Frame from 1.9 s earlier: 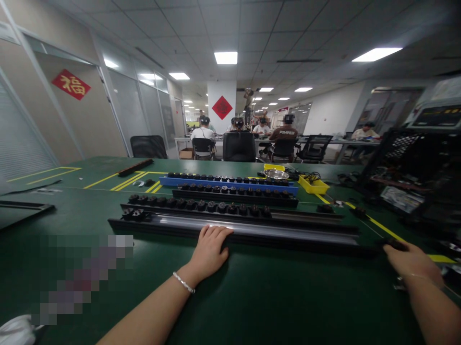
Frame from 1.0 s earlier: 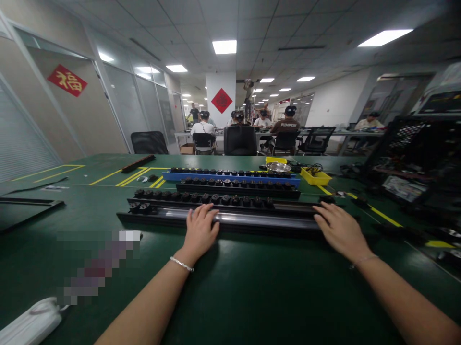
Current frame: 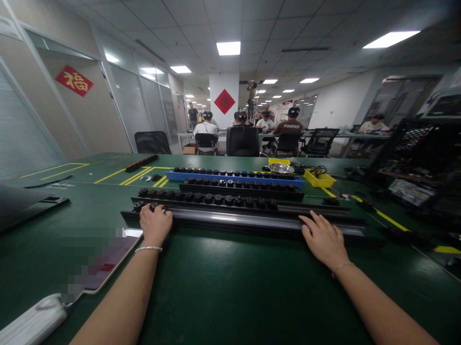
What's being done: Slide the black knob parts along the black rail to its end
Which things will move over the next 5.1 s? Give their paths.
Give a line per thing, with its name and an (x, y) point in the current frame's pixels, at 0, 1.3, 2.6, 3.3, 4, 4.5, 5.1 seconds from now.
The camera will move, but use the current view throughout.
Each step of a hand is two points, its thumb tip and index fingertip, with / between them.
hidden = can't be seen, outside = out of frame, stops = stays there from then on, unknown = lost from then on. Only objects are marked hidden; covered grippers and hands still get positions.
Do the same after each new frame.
black knob part: hidden (164, 207) (170, 209) (175, 209) (177, 209) (182, 211) (187, 210)
left hand: (166, 212)/(161, 207) (169, 210)/(161, 201) (174, 210)/(166, 203) (179, 210)/(171, 203) (182, 211)/(175, 204) (185, 211)/(179, 205) (190, 212)/(185, 206)

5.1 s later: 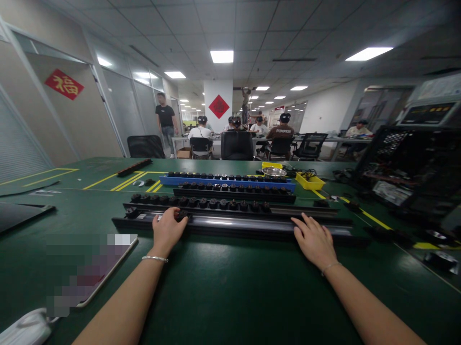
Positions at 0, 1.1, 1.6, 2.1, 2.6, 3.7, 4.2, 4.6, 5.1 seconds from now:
black knob part: (181, 215) (190, 217) (194, 218) (198, 218) (202, 218) (210, 219) (214, 219) (215, 219) (219, 220)
left hand: (185, 217)/(179, 210) (191, 218)/(189, 214) (193, 219)/(191, 215) (194, 220)/(195, 214) (195, 222)/(197, 215) (200, 229)/(205, 218) (204, 233)/(209, 218) (206, 234)/(211, 218) (208, 238)/(214, 218)

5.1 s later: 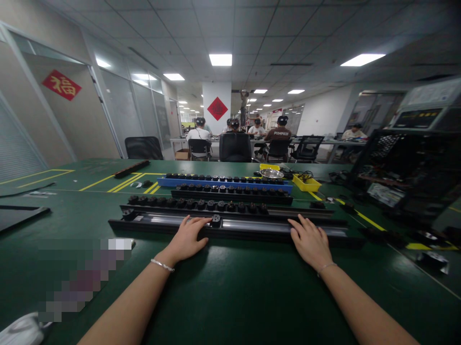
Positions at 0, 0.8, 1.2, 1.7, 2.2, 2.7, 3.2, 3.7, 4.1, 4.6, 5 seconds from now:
black knob part: (216, 221) (220, 221) (222, 221) (226, 221) (226, 222) (228, 221) (233, 222) (236, 222) (239, 221) stops
left hand: (206, 239)/(211, 220) (210, 244)/(215, 225) (212, 246)/(218, 226) stops

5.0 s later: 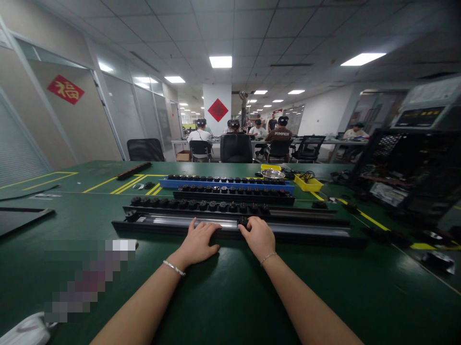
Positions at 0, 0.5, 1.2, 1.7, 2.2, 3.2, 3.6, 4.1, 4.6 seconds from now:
black knob part: (243, 222) (246, 223) (250, 224) (254, 223) (259, 223) (264, 223) (267, 224) (269, 223) (272, 223)
right hand: (242, 225)/(247, 230) (244, 224)/(245, 218) (249, 224)/(250, 218) (253, 224)/(254, 219) (258, 225)/(259, 219) (263, 225)/(264, 217) (264, 226)/(268, 224) (267, 226)/(271, 227) (270, 225)/(274, 226)

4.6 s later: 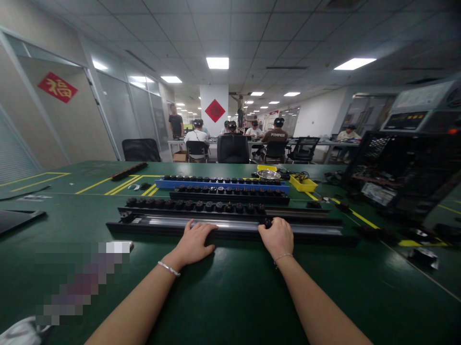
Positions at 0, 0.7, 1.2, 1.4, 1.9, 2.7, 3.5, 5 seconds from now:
black knob part: (268, 222) (273, 224) (273, 223) (276, 223) (280, 224) (287, 223) (292, 223) (301, 223)
right hand: (265, 225)/(269, 225) (270, 225)/(273, 226) (271, 226)/(274, 227) (273, 226)/(276, 227) (277, 226)/(280, 228) (284, 226)/(287, 228) (288, 226)/(292, 227) (296, 226)/(300, 226)

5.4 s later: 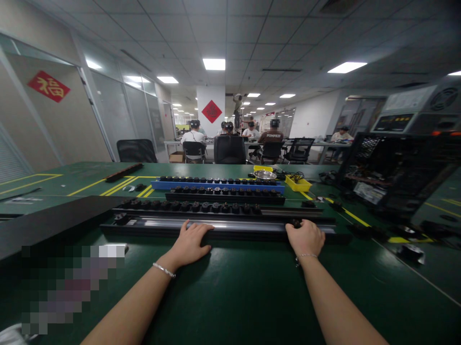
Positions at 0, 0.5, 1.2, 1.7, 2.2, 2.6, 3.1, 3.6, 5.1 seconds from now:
black knob part: (297, 223) (299, 224) (299, 223) (300, 224) (306, 226) (308, 226) (313, 226) (318, 227) (325, 228)
right hand: (292, 225)/(298, 224) (294, 225)/(301, 224) (294, 225)/(300, 226) (295, 225)/(301, 225) (299, 225)/(305, 227) (302, 226)/(310, 227) (307, 226)/(314, 228) (311, 226)/(319, 228) (319, 227)/(326, 228)

